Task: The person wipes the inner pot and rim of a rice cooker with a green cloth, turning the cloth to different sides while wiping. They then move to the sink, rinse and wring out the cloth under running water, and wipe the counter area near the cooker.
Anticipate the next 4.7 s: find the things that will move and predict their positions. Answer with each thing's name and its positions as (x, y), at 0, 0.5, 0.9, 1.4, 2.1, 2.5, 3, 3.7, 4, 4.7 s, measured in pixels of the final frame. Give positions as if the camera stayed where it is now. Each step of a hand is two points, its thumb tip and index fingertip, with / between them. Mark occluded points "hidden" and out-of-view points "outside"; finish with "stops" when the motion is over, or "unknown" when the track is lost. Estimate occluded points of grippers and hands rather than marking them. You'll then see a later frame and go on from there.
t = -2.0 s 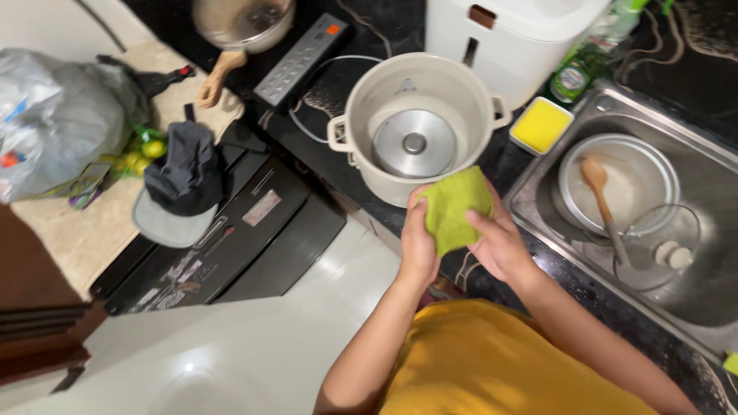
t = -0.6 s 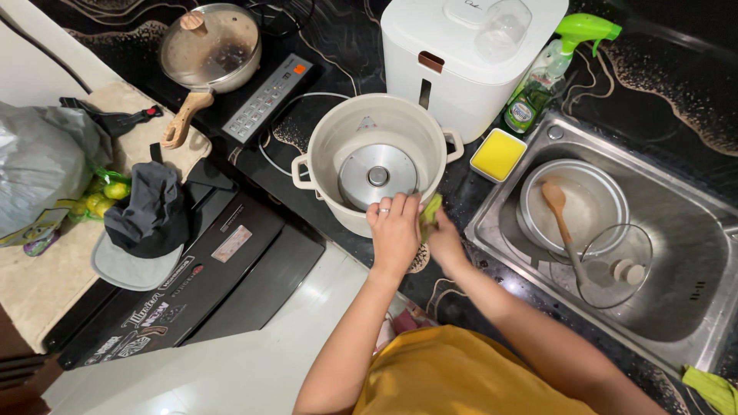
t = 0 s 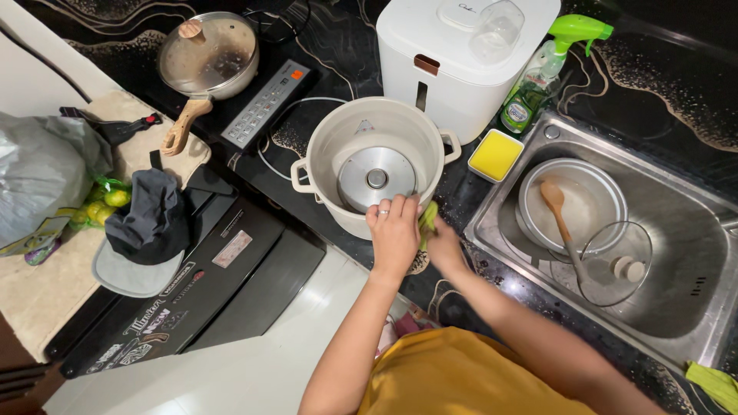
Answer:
green cloth: (428, 222) (432, 209) (443, 189) (450, 230) (466, 195) (426, 117) (414, 115) (312, 136) (312, 121) (351, 221)
cream rice cooker: (375, 166) (374, 165) (378, 162) (381, 167) (375, 175) (387, 176) (389, 179) (382, 165) (382, 163) (378, 158)
left hand: (418, 210)/(418, 196) (418, 209)/(417, 197) (421, 208)/(420, 195) (407, 224)/(408, 213) (339, 195)/(323, 178) (329, 202)/(306, 164) (326, 206)/(300, 165) (327, 199)/(277, 176) (326, 197)/(271, 184) (337, 211)/(315, 182)
right hand: (429, 229)/(426, 208) (432, 214)/(431, 203) (443, 199)/(441, 187) (461, 233)/(454, 221) (463, 185)/(462, 181) (434, 121)/(420, 132) (422, 119)/(416, 132) (314, 163)/(317, 160) (311, 138)/(318, 136) (370, 243)/(359, 230)

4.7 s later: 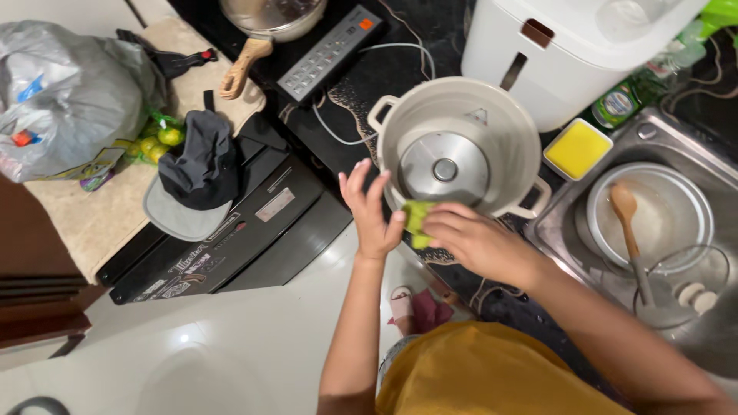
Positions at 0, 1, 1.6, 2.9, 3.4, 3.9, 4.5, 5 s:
green cloth: (420, 221) (506, 214) (510, 192) (537, 223) (520, 246) (393, 197) (292, 94) (344, 14)
left hand: (407, 209)/(386, 173) (462, 230)/(433, 216) (487, 228)/(488, 203) (481, 227)/(468, 204) (482, 231)/(462, 212) (392, 220)/(384, 190) (293, 118)/(289, 96) (302, 6)/outside
right hand: (438, 249)/(428, 233) (525, 210)/(526, 198) (503, 216)/(502, 199) (576, 203)/(555, 192) (550, 227)/(532, 217) (415, 207)/(411, 182) (336, 123)/(314, 111) (360, 14)/(338, 17)

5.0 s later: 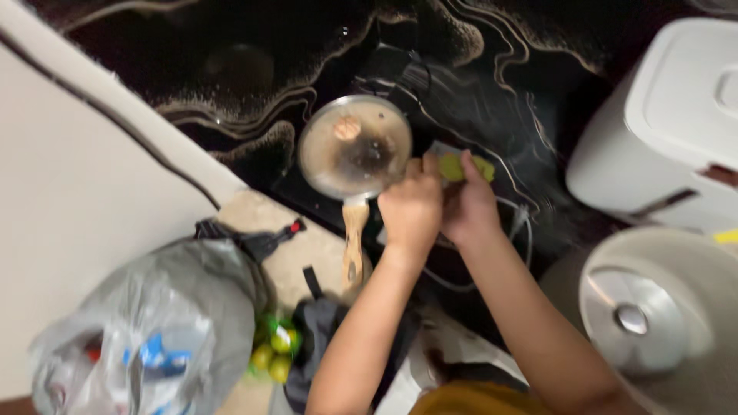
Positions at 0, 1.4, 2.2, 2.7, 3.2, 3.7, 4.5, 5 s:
green cloth: (464, 168) outside (605, 83) (624, 129) (542, 171) (422, 132) (383, 132) (454, 155)
black power cord: (394, 76) (358, 82) (402, 134) (417, 129) (380, 103) (317, 72) (323, 80) (335, 121)
left hand: (428, 177)/(425, 169) (373, 109)/(372, 95) (434, 152)/(425, 151) (432, 146)/(432, 150) (403, 120)/(399, 111) (331, 90)/(325, 84) (330, 97)/(327, 91) (366, 119)/(366, 107)
right hand: (466, 156)/(441, 162) (474, 13)/outside (566, 111)/(588, 93) (581, 141)/(605, 125) (518, 160)/(533, 162) (402, 138)/(405, 137) (364, 152)/(367, 151) (451, 175)/(445, 169)

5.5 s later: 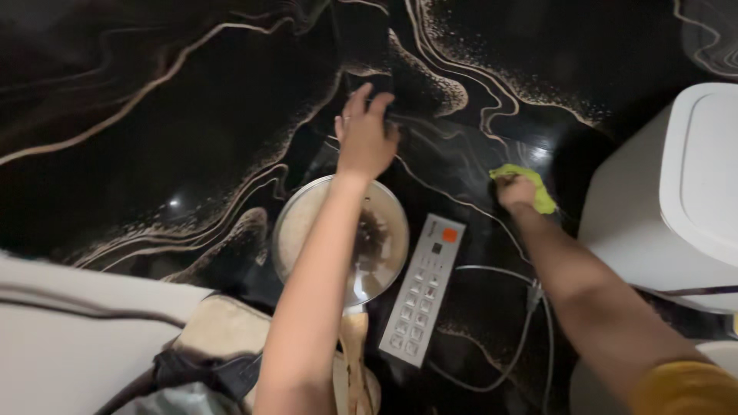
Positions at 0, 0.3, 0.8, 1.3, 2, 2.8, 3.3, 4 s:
green cloth: (526, 184) (443, 180) (498, 209) (515, 190) outside outside outside outside
left hand: (393, 131)/(388, 98) (389, 167)/(391, 132) (393, 266)/(409, 237) (496, 397)/(524, 386) outside outside outside outside
right hand: (493, 176)/(500, 176) (437, 187)/(433, 186) (482, 203)/(498, 198) (538, 181)/(533, 166) outside outside outside outside

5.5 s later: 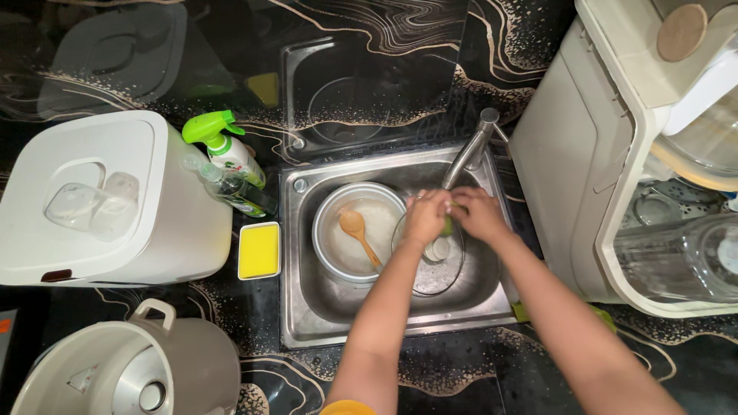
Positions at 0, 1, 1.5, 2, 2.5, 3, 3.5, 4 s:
green cloth: (449, 214) (447, 207) (457, 211) (433, 238) (439, 221) (432, 245) (435, 226) (437, 243)
left hand: (445, 202)/(447, 202) (428, 209)/(430, 209) (435, 200)/(438, 199) (422, 192)/(433, 198) (422, 188)/(436, 193) (423, 192)/(432, 197) (410, 192)/(428, 198) (418, 191)/(438, 199)
right hand: (451, 211)/(450, 202) (472, 188)/(468, 186) (473, 181)/(466, 182) (427, 196)/(432, 207) (443, 191)/(439, 191) (425, 213)/(425, 213) (435, 194)/(432, 202) (424, 192)/(428, 210)

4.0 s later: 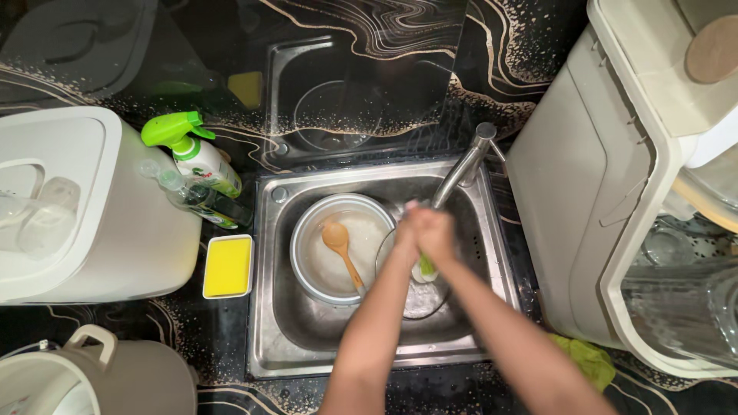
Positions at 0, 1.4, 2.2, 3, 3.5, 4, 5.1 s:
green cloth: (426, 261) (427, 225) (414, 226) (433, 242) (427, 227) (413, 217) (423, 230)
left hand: (409, 203)/(429, 212) (413, 206)/(432, 211) (417, 209)/(430, 215) (424, 211)/(435, 216) (405, 198)/(424, 210) (383, 198)/(392, 195) (394, 211)/(410, 212)
right hand: (414, 207)/(417, 226) (419, 212)/(418, 227) (410, 219)/(412, 225) (426, 205)/(431, 218) (439, 205)/(444, 206) (452, 202)/(436, 205) (449, 202)/(445, 208)

